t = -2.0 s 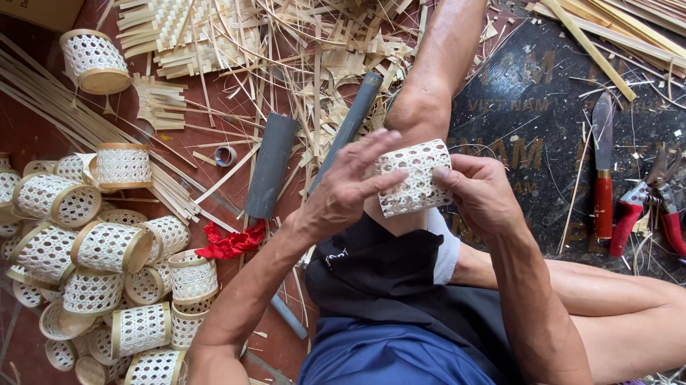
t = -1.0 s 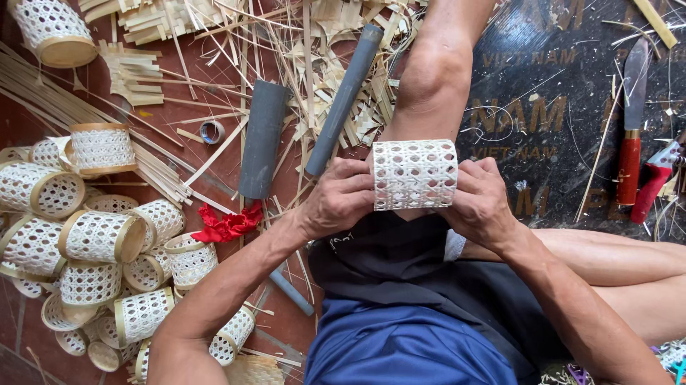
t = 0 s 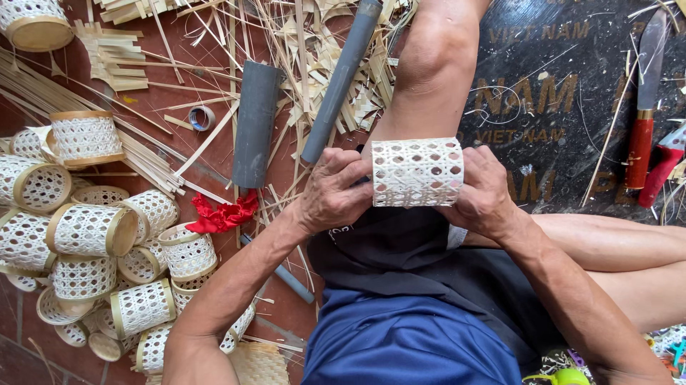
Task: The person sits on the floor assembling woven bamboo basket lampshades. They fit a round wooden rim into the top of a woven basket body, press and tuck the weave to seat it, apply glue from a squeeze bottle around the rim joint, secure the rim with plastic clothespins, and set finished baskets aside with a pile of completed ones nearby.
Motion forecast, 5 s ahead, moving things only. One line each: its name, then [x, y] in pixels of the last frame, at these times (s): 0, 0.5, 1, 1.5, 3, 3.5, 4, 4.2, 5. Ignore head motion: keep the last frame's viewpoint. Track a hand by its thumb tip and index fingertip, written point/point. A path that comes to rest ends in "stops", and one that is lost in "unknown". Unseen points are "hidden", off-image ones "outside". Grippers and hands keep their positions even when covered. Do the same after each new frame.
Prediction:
white woven bamboo basket body: [417, 172] [408, 121] [408, 104] [409, 98] [436, 81] [404, 99] [436, 55] [436, 56] [412, 78]
round bamboo rim: hidden hidden hidden hidden hidden hidden hidden [456, 50] [417, 77]
left hand: [371, 192]/[382, 184] [380, 165]/[373, 164] [380, 123]/[378, 111] [393, 148]/[375, 47] [436, 139]/[413, 12] [418, 151]/[391, 32] [454, 115]/outside [455, 101]/outside [435, 117]/[375, 50]
right hand: [428, 193]/[430, 180] [431, 162]/[434, 151] [441, 102]/[437, 94] [417, 109]/[412, 100] unknown

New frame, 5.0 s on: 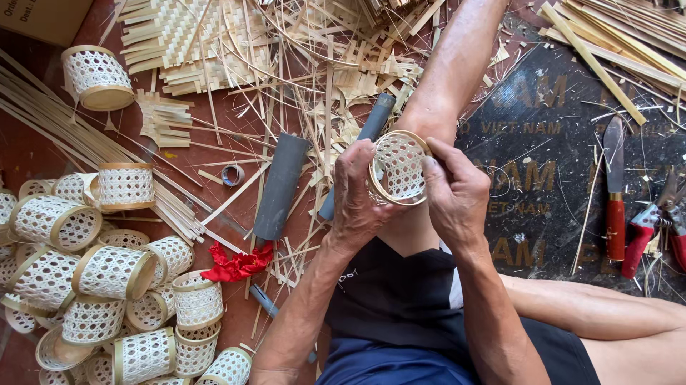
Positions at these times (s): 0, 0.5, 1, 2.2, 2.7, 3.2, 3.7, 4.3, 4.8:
white woven bamboo basket body: [398, 168] [399, 172] [411, 165] [491, 247] [480, 183] [524, 172] [538, 219] [519, 227] [518, 236]
round bamboo rim: [402, 168] [402, 171] [420, 160] [496, 215] [461, 168] [491, 165] [505, 210] hidden hidden
round bamboo rim: hidden hidden hidden outside outside outside [595, 239] [534, 228] [528, 234]
left hand: [417, 199]/[369, 149] [417, 201]/[372, 150] [424, 194]/[401, 134] [476, 243]/[464, 229] [463, 191]/[471, 188] [494, 182]/[507, 176] [491, 227]/[508, 214] [511, 216]/[516, 194] [514, 218]/[513, 208]
right hand: [429, 160]/[431, 141] [434, 169]/[433, 151] [415, 186]/[420, 173] [513, 252]/[504, 231] outside outside [603, 220]/[612, 210] [547, 216]/[556, 208] [548, 222]/[561, 220]

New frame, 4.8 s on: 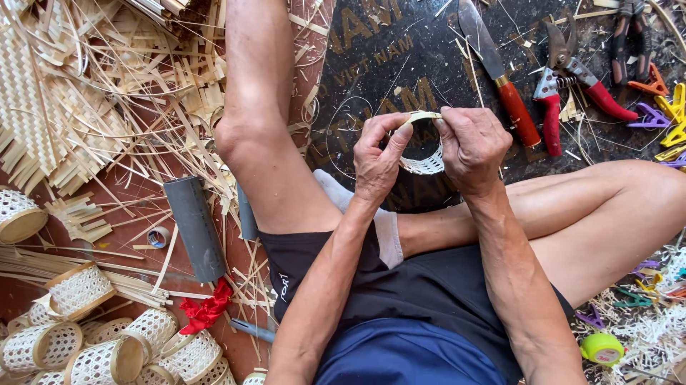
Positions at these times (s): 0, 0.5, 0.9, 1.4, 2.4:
white woven bamboo basket body: [421, 144] [423, 147] [426, 152] [416, 179] [433, 255]
round bamboo rim: hidden hidden hidden [424, 167] [436, 217]
round bamboo rim: [420, 139] [422, 145] [423, 150] [402, 209] [431, 298]
left hand: [410, 129]/[407, 119] [403, 126]/[407, 113] [383, 139]/[384, 125] [396, 205]/[413, 158] [414, 321]/[416, 195]
right hand: [437, 117]/[444, 109] [434, 118]/[441, 113] [485, 116]/[486, 107] [446, 187]/[448, 180] [446, 317]/[466, 211]

